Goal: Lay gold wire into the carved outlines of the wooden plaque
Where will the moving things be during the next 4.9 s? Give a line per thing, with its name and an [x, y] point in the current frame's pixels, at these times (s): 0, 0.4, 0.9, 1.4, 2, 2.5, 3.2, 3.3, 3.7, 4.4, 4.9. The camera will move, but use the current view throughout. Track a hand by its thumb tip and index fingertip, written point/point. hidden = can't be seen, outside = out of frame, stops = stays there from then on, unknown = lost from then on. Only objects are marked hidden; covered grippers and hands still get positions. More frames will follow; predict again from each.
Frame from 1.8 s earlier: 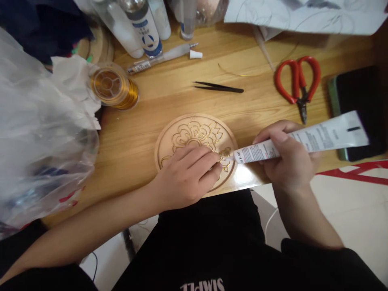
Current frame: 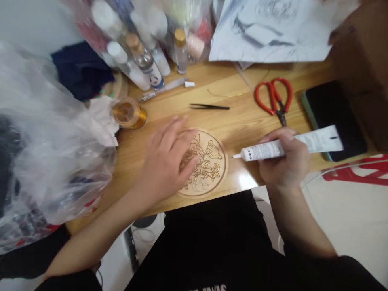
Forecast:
white glue tube: [289, 146] [298, 158] [273, 134] [266, 132] [274, 134] [264, 132] [256, 134] [256, 134] [256, 134] [255, 135] [253, 136]
black tweezers: [210, 107] [210, 107] [210, 107] [210, 107] [186, 94] [178, 142] [179, 148] [180, 151] stops
left hand: [199, 158]/[201, 140] [181, 155]/[180, 144] [193, 142]/[194, 132] [187, 116]/[190, 117] [191, 99]/[190, 95] [184, 144]/[181, 139] [187, 149]/[186, 145] [187, 149]/[187, 147] [189, 152]/[189, 143] [190, 150]/[190, 145] [188, 150]/[190, 147]
right hand: [278, 133]/[271, 144] [288, 140]/[276, 152] [257, 118]/[248, 133] [269, 113]/[250, 128] [277, 116]/[257, 131] [258, 118]/[245, 126] [244, 123]/[237, 131] [244, 123]/[237, 131] [243, 124]/[236, 132] [241, 124]/[235, 132] [237, 127]/[231, 133]

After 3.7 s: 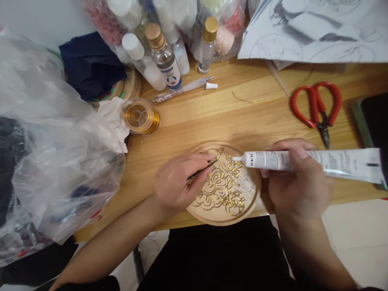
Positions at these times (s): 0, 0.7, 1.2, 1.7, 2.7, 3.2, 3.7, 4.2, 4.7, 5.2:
white glue tube: [309, 162] [307, 164] [302, 164] [299, 166] [286, 169] [287, 170] [287, 169] [286, 169] [287, 171] [313, 156]
left hand: [210, 170]/[214, 163] [210, 168]/[215, 165] [208, 166]/[213, 167] [207, 166]/[213, 169] [206, 165]/[210, 166] stops
right hand: [288, 146]/[275, 153] [284, 145]/[273, 154] [278, 148]/[265, 153] [274, 148]/[262, 154] [254, 152]/[249, 155] [255, 152]/[250, 156] [256, 150]/[249, 156] [255, 151]/[249, 157] [257, 152]/[251, 157] [265, 144]/[268, 141]

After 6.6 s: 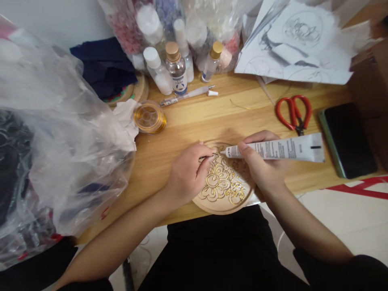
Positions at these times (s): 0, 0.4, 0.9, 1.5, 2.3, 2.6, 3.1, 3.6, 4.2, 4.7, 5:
white glue tube: [273, 150] [275, 148] [277, 147] [277, 146] [281, 135] [285, 126] [275, 122] [278, 125] [288, 137] [292, 161] [297, 163]
black tweezers: [205, 158] [204, 157] [201, 153] [202, 152] [200, 153] [196, 154] [179, 139] [185, 165] stops
small white glue cap: [213, 93] [213, 93] [213, 93] [213, 93] [213, 93] [213, 93] [213, 93] [221, 104] [240, 131] [270, 154] hidden
left hand: [210, 157]/[215, 156] [210, 157]/[214, 155] [208, 155]/[207, 150] [209, 155]/[208, 150] [206, 155]/[204, 149] [203, 151]/[197, 148] [182, 135]/[183, 118] [233, 101]/[227, 85] [269, 128]/[252, 132] unknown
right hand: [239, 143]/[243, 147] [242, 141]/[245, 145] [244, 141]/[248, 143] [244, 141]/[248, 143] [299, 125]/[276, 129] [311, 123]/[291, 128] [305, 122]/[295, 127] [310, 123]/[304, 129] [345, 141]/[325, 140] outside/[345, 177] unknown

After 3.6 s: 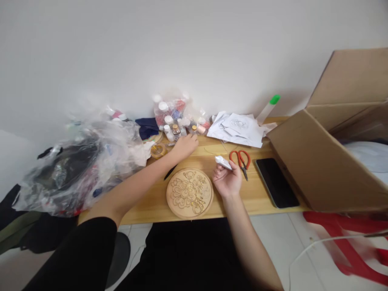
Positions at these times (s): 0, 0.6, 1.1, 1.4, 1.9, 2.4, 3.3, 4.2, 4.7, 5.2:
white glue tube: [224, 162] [220, 166] [212, 173] [214, 174] [214, 174] [221, 177] [219, 163] [201, 154] stops
black tweezers: [170, 171] [170, 171] [170, 171] [170, 171] [170, 171] [170, 171] [170, 171] [175, 166] [213, 171] [205, 164]
small white glue cap: [193, 148] [190, 156] [188, 159] [191, 160] [192, 160] [192, 162] hidden [181, 150] stops
left hand: [202, 148]/[200, 141] [189, 152]/[189, 155] [186, 155]/[181, 156] [188, 158]/[183, 157] [189, 157]/[184, 158] [190, 158]/[184, 159] [203, 165]/[207, 161] [180, 171]/[176, 174] [201, 197]/[195, 190] [218, 220]/[223, 204]
right hand: [227, 160]/[224, 162] [224, 163]/[220, 163] [216, 173]/[211, 170] [218, 174]/[212, 171] [219, 174]/[213, 170] [221, 173]/[216, 170] [212, 157]/[207, 161] [197, 175]/[196, 179] [207, 169]/[204, 171] [199, 169]/[198, 165]

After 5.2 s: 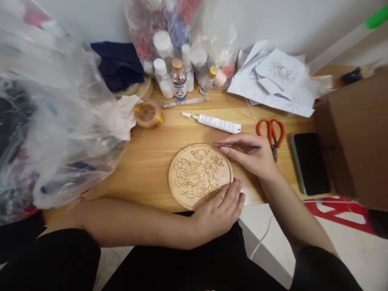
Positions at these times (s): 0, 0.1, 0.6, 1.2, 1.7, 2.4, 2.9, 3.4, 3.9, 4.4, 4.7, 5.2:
black tweezers: [236, 145] [233, 146] [224, 151] [222, 153] [221, 153] [221, 154] [220, 154] [233, 143] [220, 136] [206, 146] [202, 146] [201, 146]
left hand: [236, 211]/[243, 192] [237, 211]/[243, 192] [238, 209]/[244, 194] [237, 211]/[244, 193] [237, 210]/[243, 194] [237, 211]/[244, 194] [238, 210]/[243, 194] [245, 209]/[249, 191] [218, 210]/[230, 193] [221, 207]/[232, 189] stops
right hand: [220, 150]/[220, 144] [218, 152]/[217, 147] [216, 157]/[212, 154] [214, 159]/[209, 158] [215, 160]/[209, 157] [215, 160]/[208, 157] [214, 161]/[207, 157] [220, 148]/[220, 140] [200, 144]/[204, 141] [198, 155]/[195, 153] stops

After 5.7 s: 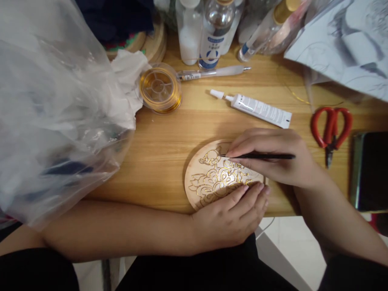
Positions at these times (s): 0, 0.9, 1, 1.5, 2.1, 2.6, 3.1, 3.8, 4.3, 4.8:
black tweezers: [258, 156] [258, 157] [260, 155] [257, 156] [257, 158] [257, 159] [256, 160] [256, 161] [254, 164] [254, 168]
right hand: [235, 162]/[230, 163] [237, 164]/[231, 163] [236, 164]/[230, 163] [234, 166]/[231, 163] [234, 166]/[230, 166] [233, 167]/[230, 166] [234, 169]/[230, 167] [234, 169]/[229, 168] [231, 168]/[231, 168] [230, 168]/[231, 171]

